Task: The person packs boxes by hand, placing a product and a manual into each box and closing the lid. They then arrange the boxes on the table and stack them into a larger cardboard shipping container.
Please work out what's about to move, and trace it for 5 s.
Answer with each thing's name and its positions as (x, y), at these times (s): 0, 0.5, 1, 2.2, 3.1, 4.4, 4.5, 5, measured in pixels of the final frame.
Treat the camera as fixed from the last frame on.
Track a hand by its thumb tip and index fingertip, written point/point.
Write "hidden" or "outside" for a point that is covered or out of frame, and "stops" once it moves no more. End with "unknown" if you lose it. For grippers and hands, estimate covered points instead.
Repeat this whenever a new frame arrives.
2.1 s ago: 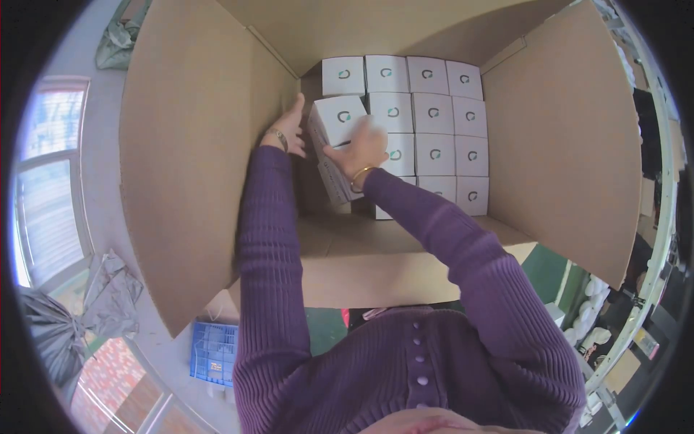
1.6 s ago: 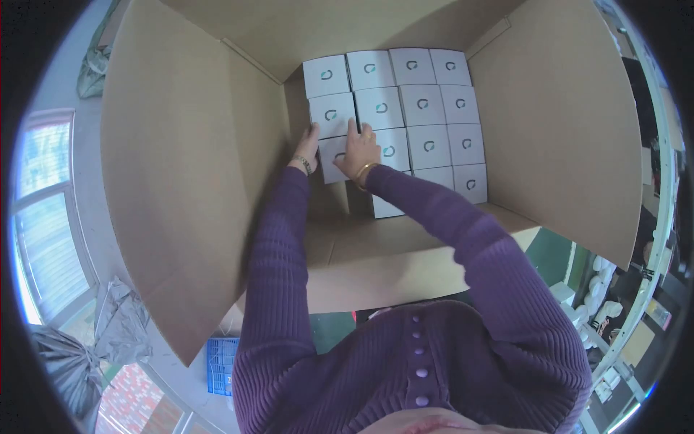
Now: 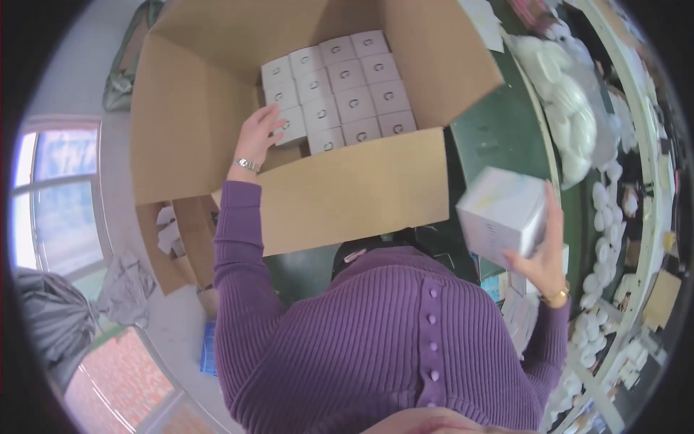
small white box with logo: (503, 214) (363, 176) (289, 161) hidden hidden (290, 154) stops
small white box with logo: hidden hidden hidden (535, 315) (538, 318) (220, 85) (226, 80) (246, 78)
small white box with logo: hidden hidden hidden (536, 346) (539, 345) (317, 132) (298, 106) (285, 59)
small white box with logo: hidden hidden hidden (533, 366) (525, 365) (426, 131) (401, 110) (367, 73)
left hand: (279, 106)/(275, 108) (249, 113)/(251, 129) (281, 128)/(278, 145) (546, 230)/(557, 221) (527, 321)/(556, 321) (240, 86)/(193, 88) (246, 85)/(202, 82) (265, 76)/(229, 77)
right hand: (503, 246)/(547, 183) (265, 111)/(303, 99) (262, 168)/(291, 139) (523, 364)/(554, 362) (519, 351)/(545, 350) (356, 189)/(358, 97) (332, 156)/(332, 75) (312, 96)/(304, 39)

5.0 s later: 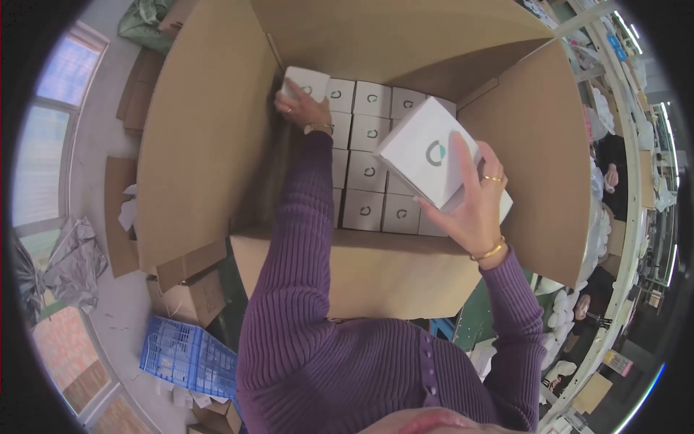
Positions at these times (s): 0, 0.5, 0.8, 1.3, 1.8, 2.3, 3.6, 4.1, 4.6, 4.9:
small white box with logo: (429, 152) (397, 135) (368, 129) (329, 135) (305, 130) (296, 118) (296, 125) stops
small white box with logo: (483, 206) (436, 171) (432, 164) (435, 163) (435, 163) (422, 163) (437, 171) (323, 144) (301, 157) (293, 164)
left hand: (325, 96)/(286, 78) (312, 107)/(302, 93) (334, 93)/(318, 96) (336, 152)/(321, 107) (329, 148)/(293, 125) (319, 129)/(273, 119) (417, 193)/(450, 153) (343, 155)/(289, 105) (319, 168)/(286, 128) (309, 168)/(268, 144)
right hand: (422, 201)/(456, 138) (398, 168)/(411, 125) (378, 160)/(387, 120) (345, 165)/(342, 125) (386, 160)/(386, 132) (407, 177)/(427, 139) (426, 231)/(438, 209) (436, 226)/(440, 221) stops

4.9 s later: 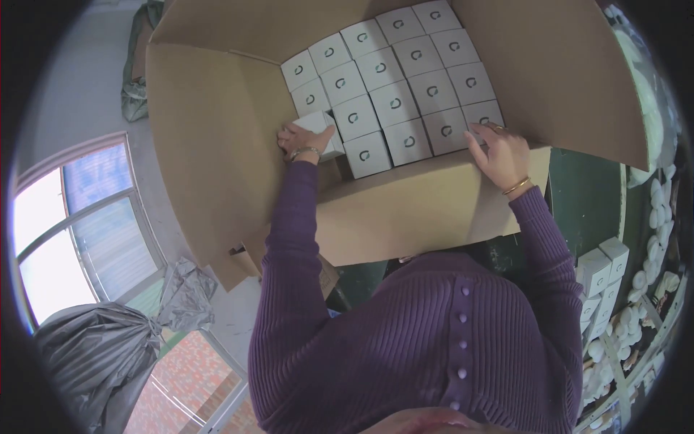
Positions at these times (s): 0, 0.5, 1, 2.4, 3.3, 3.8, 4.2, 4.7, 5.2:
small white box with logo: hidden hidden hidden (496, 224) (318, 171) (321, 169) (336, 165) hidden hidden
left hand: (334, 129)/(290, 128) (340, 122)/(299, 120) (326, 119)/(308, 98) (397, 209)/(359, 185) (400, 209)/(373, 192) (401, 206)/(381, 195) (399, 208)/(381, 196) (421, 226)/(417, 204) (555, 251)/(571, 242)
right hand: (468, 135)/(474, 128) (466, 136)/(473, 130) (472, 134)/(484, 147) (517, 266)/(567, 143) (308, 184)/(333, 145) (337, 182)/(315, 159) (362, 157)/(338, 165) (420, 175)/(409, 164) (579, 323)/(581, 319)

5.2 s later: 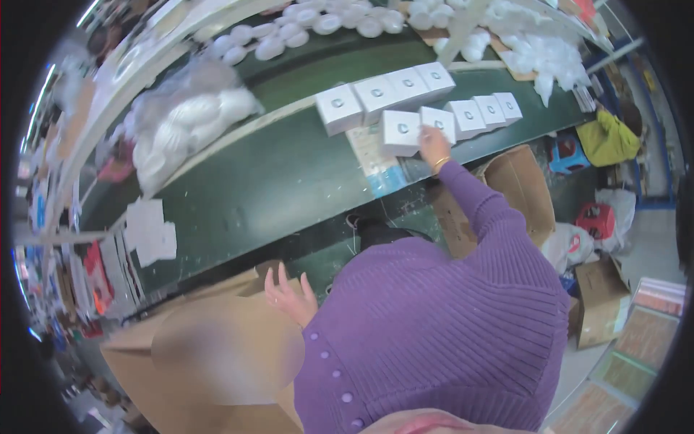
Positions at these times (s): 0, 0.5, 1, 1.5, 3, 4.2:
small white box with logo: (400, 131) (400, 131) (391, 131) (382, 137) (271, 262) (198, 313)
small white box with logo: (438, 124) (438, 124) (430, 125) (423, 133) (306, 193) (178, 335)
small white box with logo: (466, 118) (466, 118) (466, 118) (454, 114) (355, 113) (183, 400)
small white box with logo: (489, 112) (489, 112) (482, 108) (477, 113) (425, 84) hidden
left hand: (298, 273)/(280, 264) (390, 169)/(394, 133) (413, 160)/(422, 115) (410, 155)/(414, 118) (328, 239)/(277, 199) (179, 320)/(191, 346)
right hand: (418, 134)/(417, 129) (489, 111)/(500, 117) (474, 129)/(484, 102) (469, 140)/(460, 98) (396, 134)/(369, 73) (228, 397)/(168, 362)

